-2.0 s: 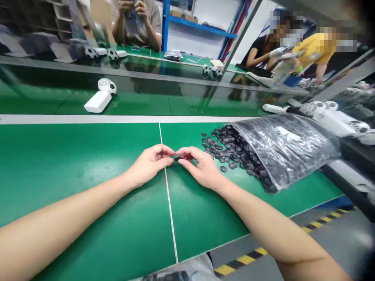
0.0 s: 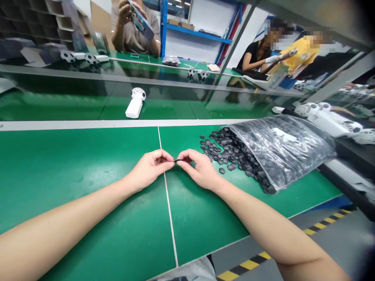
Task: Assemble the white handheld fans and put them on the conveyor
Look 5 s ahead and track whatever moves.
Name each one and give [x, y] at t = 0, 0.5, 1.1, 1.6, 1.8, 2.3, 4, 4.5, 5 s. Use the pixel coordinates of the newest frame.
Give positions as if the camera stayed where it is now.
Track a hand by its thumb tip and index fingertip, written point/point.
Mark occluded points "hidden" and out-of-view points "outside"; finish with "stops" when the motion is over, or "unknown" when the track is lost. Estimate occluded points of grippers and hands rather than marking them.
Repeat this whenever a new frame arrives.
left hand: [176, 164]/[173, 162] [175, 161]/[174, 163] [174, 160]/[175, 165] [175, 159]/[176, 167] [176, 160]/[176, 169] [177, 161]/[177, 171] unknown

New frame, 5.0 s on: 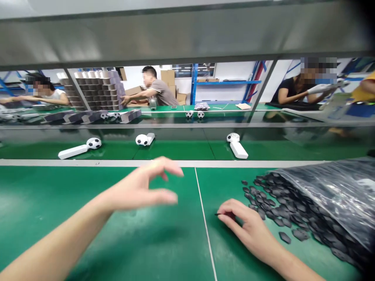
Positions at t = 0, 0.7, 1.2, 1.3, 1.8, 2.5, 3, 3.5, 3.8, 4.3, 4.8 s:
white soccer-ball handheld fan: [145, 140] [164, 155] [204, 203] [204, 197] [209, 200] [216, 210] [215, 210] [212, 210] stops
black pentagon patch: [217, 214] [221, 208] [223, 207] [224, 207] [221, 211] [215, 220] [213, 220] [205, 216] [202, 212] stops
black pentagon patch: hidden hidden hidden hidden hidden hidden hidden hidden [242, 195] [217, 217] [216, 219]
right hand: [222, 214]/[220, 219] [224, 210]/[222, 213] [227, 209]/[225, 210] [227, 209]/[226, 210] [226, 213]/[225, 213] [216, 222]/[217, 194] [240, 191]/[242, 191] [256, 198]/[251, 197] [244, 196]/[237, 191] [218, 220]/[217, 216] [216, 219]/[215, 199]

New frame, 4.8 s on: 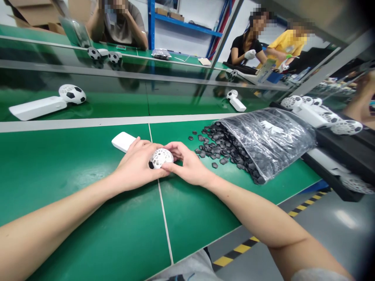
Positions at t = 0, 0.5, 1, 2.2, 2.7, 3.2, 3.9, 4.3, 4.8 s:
white soccer-ball handheld fan: [156, 158] [158, 159] [158, 157] [163, 154] [158, 149] [160, 154] [161, 154] [161, 152] [87, 75]
black pentagon patch: [163, 167] [156, 173] [150, 167] [154, 169] hidden hidden hidden hidden hidden
black pentagon patch: hidden [189, 141] [168, 163] [167, 167] [146, 160] hidden hidden hidden hidden
black pentagon patch: hidden hidden hidden hidden [195, 136] [162, 165] [160, 165] hidden hidden
left hand: [170, 171]/[165, 153] [166, 181]/[172, 156] [159, 175]/[170, 154] [171, 171]/[170, 155] [163, 168]/[160, 147] [158, 172]/[162, 152] [160, 167]/[163, 153] [159, 170]/[159, 151] [108, 95]/[95, 88]
right hand: [163, 166]/[163, 149] [189, 143]/[187, 141] [173, 163]/[166, 165] [175, 145]/[177, 140] [195, 137]/[191, 137] [165, 164]/[163, 167] [161, 163]/[166, 163] [184, 141]/[186, 136] [191, 142]/[192, 138]

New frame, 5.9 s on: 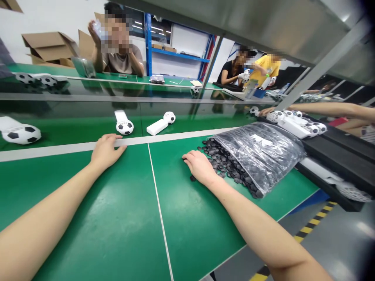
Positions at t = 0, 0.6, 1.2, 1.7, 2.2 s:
black pentagon patch: [183, 158] [177, 163] [175, 163] [175, 169] [173, 170]
left hand: [125, 145]/[122, 138] [143, 162]/[152, 166] [145, 162]/[147, 169] [144, 161]/[151, 164] [144, 161]/[152, 161]
right hand: [185, 160]/[182, 159] [180, 165]/[174, 163] [178, 167]/[173, 165] [177, 169]/[173, 170] [175, 171]/[172, 173]

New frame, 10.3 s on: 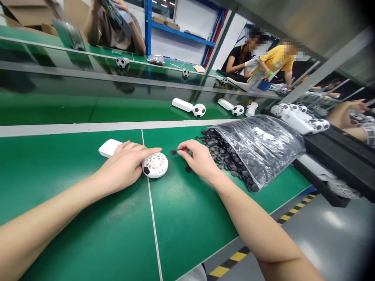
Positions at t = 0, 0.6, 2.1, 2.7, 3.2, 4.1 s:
black pentagon patch: [174, 151] [174, 152] [158, 174] [145, 176] [144, 175] hidden
black pentagon patch: hidden hidden hidden [177, 153] [166, 171] [158, 174]
left hand: [139, 163]/[160, 150] [141, 162]/[157, 149] [163, 182]/[159, 154] [153, 182]/[167, 160] [158, 184]/[167, 159] [161, 177]/[168, 150]
right hand: [180, 152]/[177, 151] [176, 150]/[171, 150] [180, 152]/[182, 152] [178, 155]/[173, 151] [169, 171]/[168, 173] [158, 176]/[166, 163]

